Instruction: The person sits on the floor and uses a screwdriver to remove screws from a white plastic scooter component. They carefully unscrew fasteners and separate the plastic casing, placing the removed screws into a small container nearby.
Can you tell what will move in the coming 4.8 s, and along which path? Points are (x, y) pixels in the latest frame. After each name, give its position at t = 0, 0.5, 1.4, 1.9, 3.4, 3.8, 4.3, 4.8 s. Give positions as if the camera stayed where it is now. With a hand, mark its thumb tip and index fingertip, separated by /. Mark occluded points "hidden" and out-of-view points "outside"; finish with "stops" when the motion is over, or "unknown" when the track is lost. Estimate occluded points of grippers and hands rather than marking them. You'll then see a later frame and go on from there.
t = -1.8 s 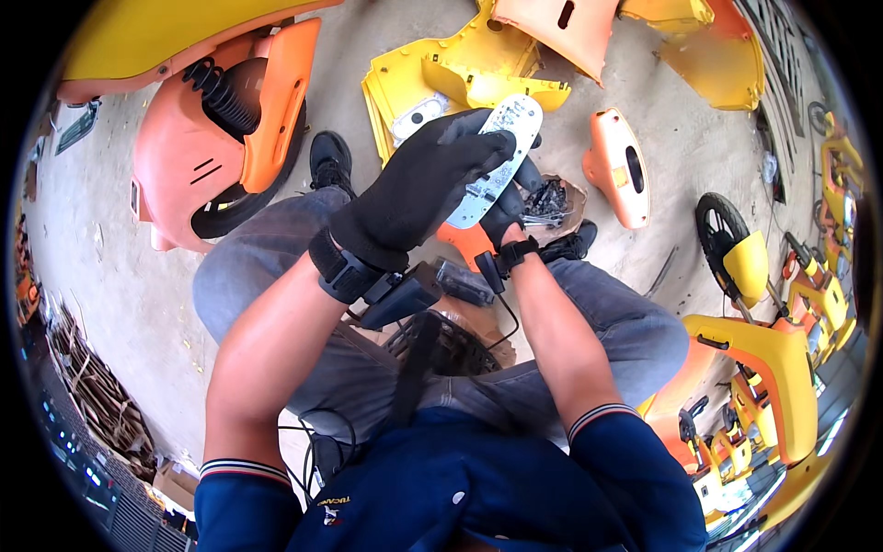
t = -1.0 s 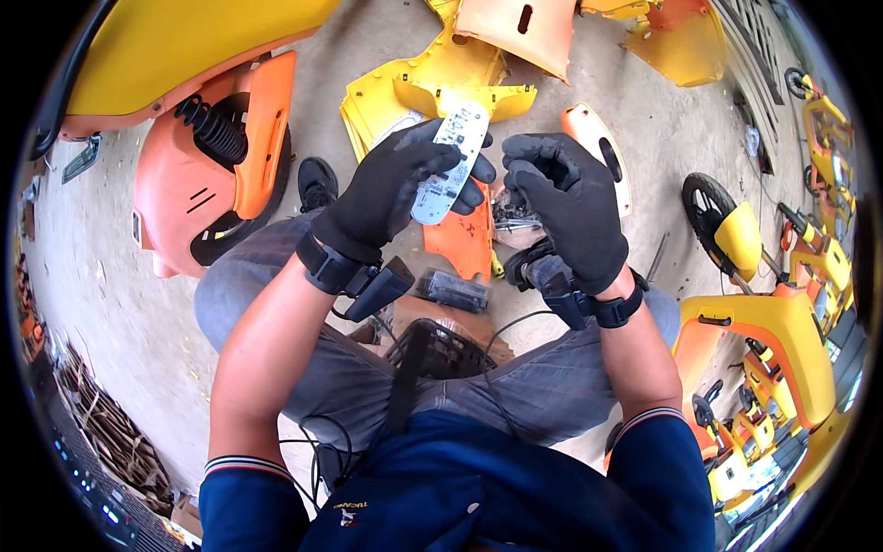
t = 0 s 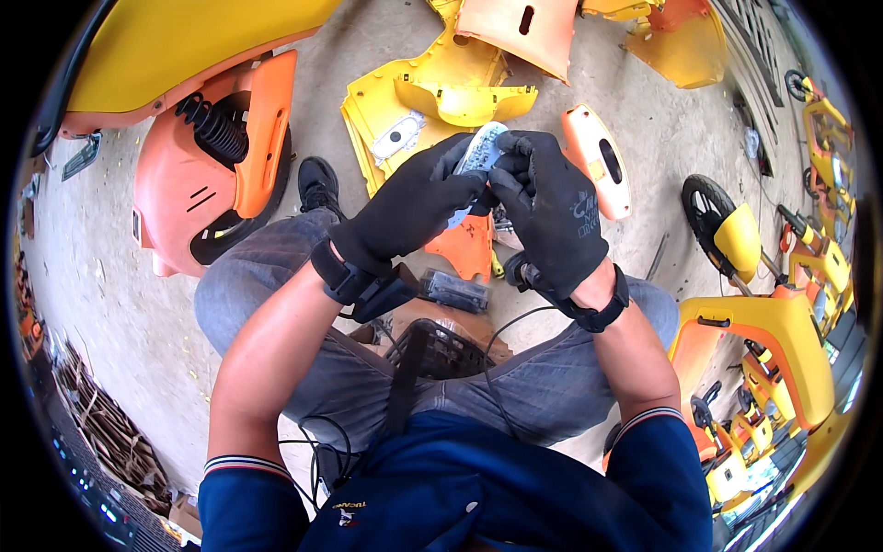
white oval circuit board assembly: (473, 168) (475, 166) (481, 170) (463, 167) (445, 137) (449, 144) (445, 148) (453, 149)
left hand: (483, 182)/(497, 156) (481, 185)/(496, 161) (483, 190)/(501, 167) (463, 160)/(489, 133) (420, 118)/(473, 117) (433, 125)/(476, 116) (428, 126)/(471, 127) (431, 122)/(472, 119)
right hand: (496, 176)/(507, 149) (501, 180)/(504, 150) (504, 181)/(504, 158) (516, 159)/(504, 139) (447, 258)/(453, 258) (451, 249)/(474, 237) (434, 245)/(451, 228) (457, 250)/(473, 242)

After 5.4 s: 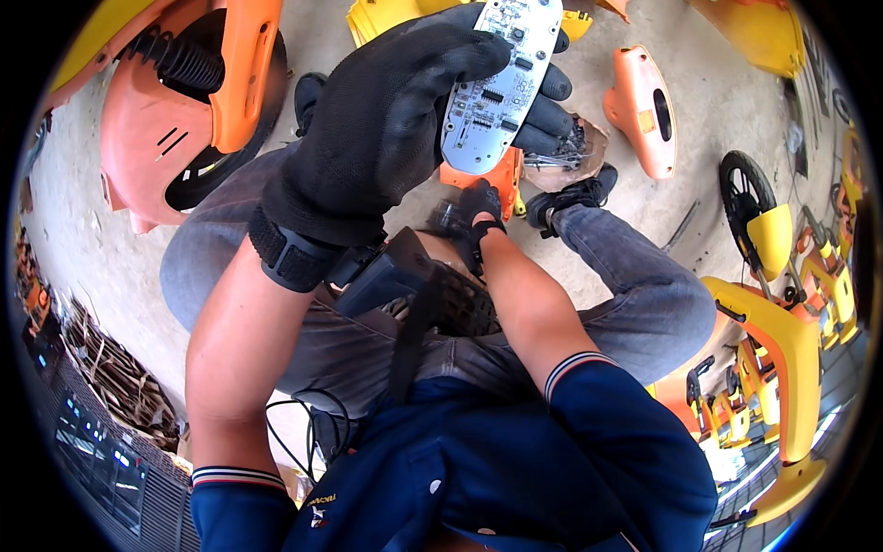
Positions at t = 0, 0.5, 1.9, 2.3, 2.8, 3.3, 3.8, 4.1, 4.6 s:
white oval circuit board assembly: (501, 79) (504, 82) hidden hidden (506, 73) (510, 96) (510, 93) (505, 93) (503, 96)
right hand: (465, 192)/(480, 180) (470, 185)/(491, 171) (477, 170)/(483, 169) (474, 175)/(481, 175) (484, 101)/(477, 103) (596, 134)/(601, 121) (569, 128)/(581, 110) (556, 135)/(563, 114) (553, 137)/(557, 112)

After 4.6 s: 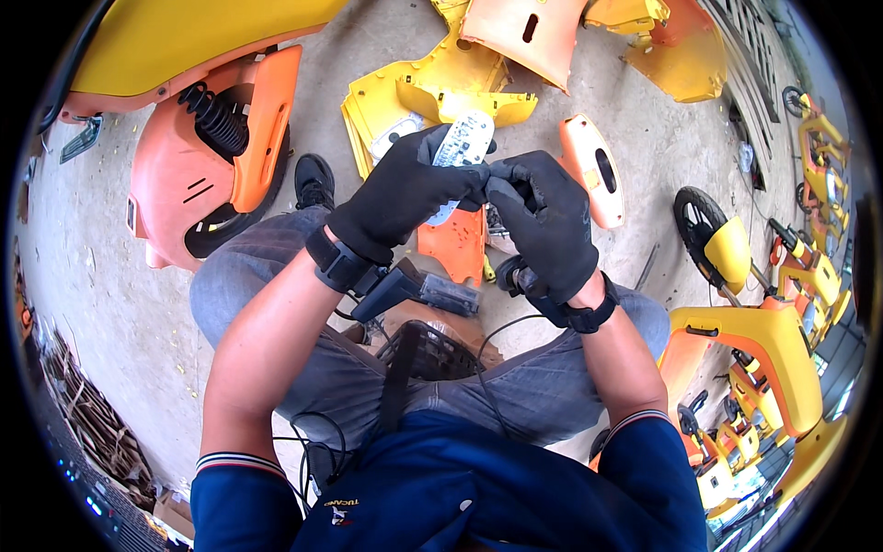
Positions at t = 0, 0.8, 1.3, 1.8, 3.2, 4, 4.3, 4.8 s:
left hand: (482, 171)/(489, 153) (475, 187)/(486, 169) (480, 185)/(489, 167) (459, 138)/(487, 138) (475, 172)/(487, 150) (464, 154)/(491, 148) (465, 150)/(491, 146) (458, 134)/(487, 130)
right hand: (495, 190)/(496, 173) (498, 196)/(492, 177) (497, 197)/(493, 178) (501, 188)/(506, 168) (468, 223)/(472, 210) (465, 218)/(498, 190) (463, 217)/(499, 188) (465, 209)/(465, 211)

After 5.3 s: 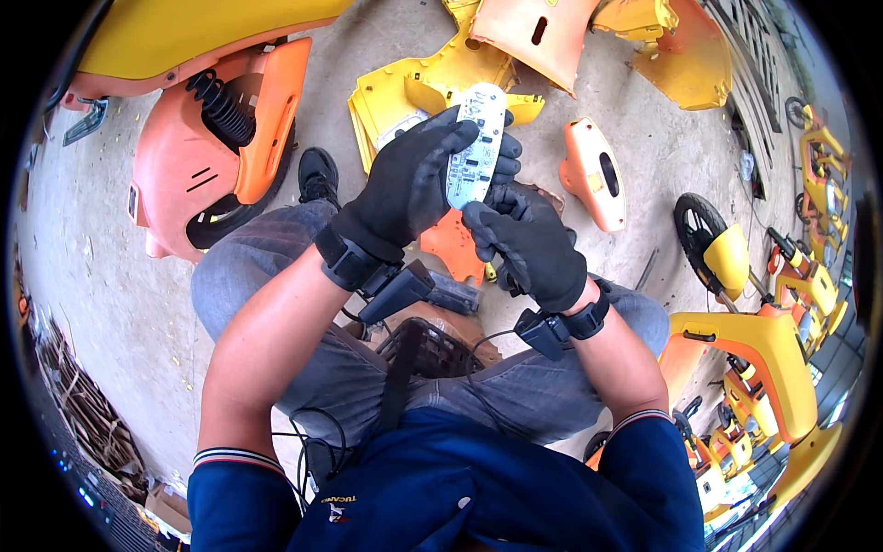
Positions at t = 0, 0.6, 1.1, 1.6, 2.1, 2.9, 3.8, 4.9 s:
white oval circuit board assembly: (476, 146) (476, 144) (474, 145) (462, 135) (455, 127) (463, 140) (461, 141) (483, 157)
left hand: (462, 125)/(499, 125) (461, 124)/(497, 122) (457, 125)/(495, 124) (447, 110)/(489, 108) (436, 105)/(482, 101) (441, 124)/(484, 119) (442, 119)/(476, 120) (468, 163)/(482, 121)
right hand: (473, 210)/(466, 216) (471, 211)/(462, 213) (473, 206)/(462, 211) (481, 209)/(466, 204) (463, 237)/(461, 242) (458, 252)/(463, 250) (439, 240)/(437, 244) (490, 177)/(492, 157)

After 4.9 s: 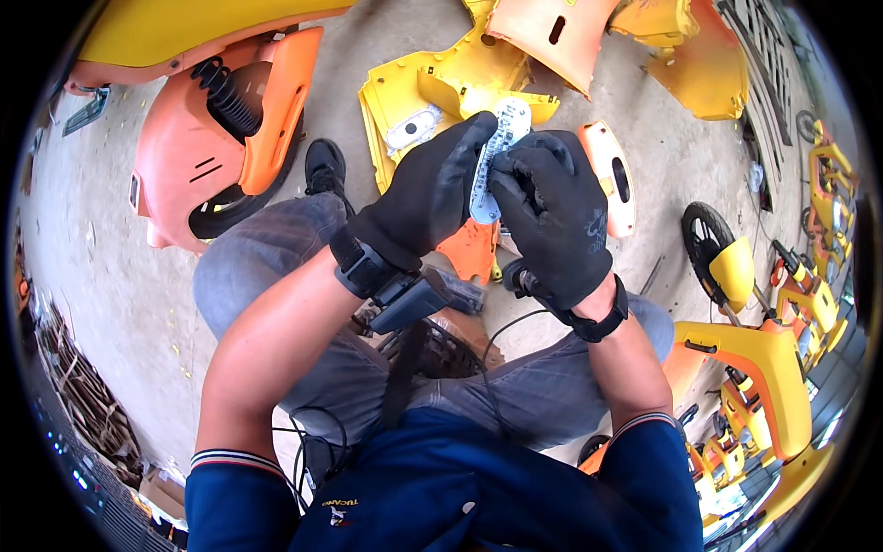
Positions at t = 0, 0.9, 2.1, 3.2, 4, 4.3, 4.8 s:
left hand: (482, 165)/(498, 122) (491, 185)/(510, 132) (501, 208)/(517, 137) (497, 208)/(519, 140) (487, 195)/(501, 137) (490, 195)/(511, 146) (483, 140)/(509, 133)
right hand: (505, 182)/(508, 161) (501, 197)/(500, 181) (505, 200)/(504, 182) (499, 200)/(505, 187) (499, 187)/(502, 179) (541, 161)/(541, 152) (567, 139)/(565, 145)

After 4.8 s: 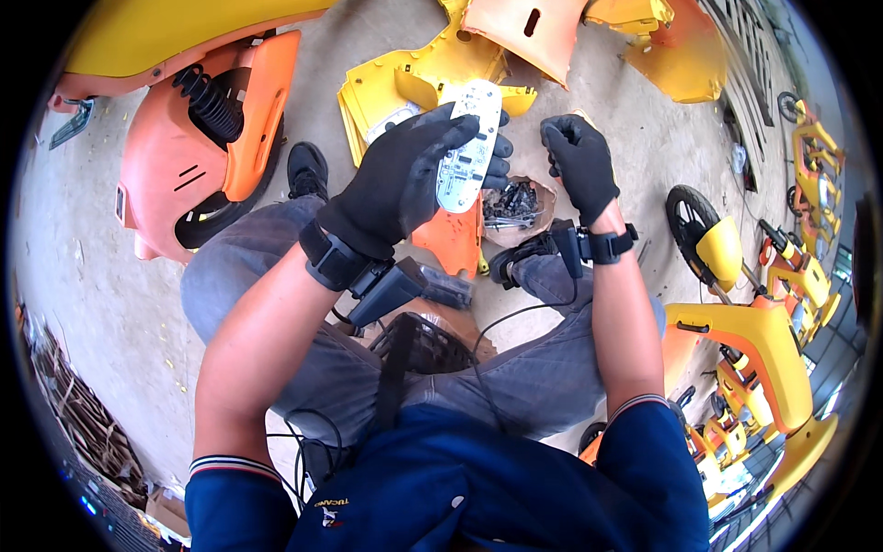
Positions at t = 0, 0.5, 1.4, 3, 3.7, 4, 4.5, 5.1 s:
white oval circuit board assembly: (469, 146) (467, 138) (467, 140) (459, 132) (457, 128) (458, 129) (460, 131) (455, 139)
yellow and black screwdriver: (483, 259) (483, 259) hidden (678, 127) (599, 161) (597, 161) (589, 170) (560, 181)
left hand: (462, 131)/(487, 124) (443, 121)/(479, 108) (454, 135)/(472, 119) (453, 104)/(484, 111) (445, 102)/(476, 106) (446, 102)/(475, 105) (450, 102)/(478, 109) (450, 107)/(478, 118)
right hand: (546, 128)/(544, 134) (519, 234)/(520, 230) (476, 271)/(480, 270) (728, 171)/(745, 123) (659, 211)/(684, 164) (653, 211)/(679, 162) (647, 230)/(664, 202) (628, 234)/(622, 192)

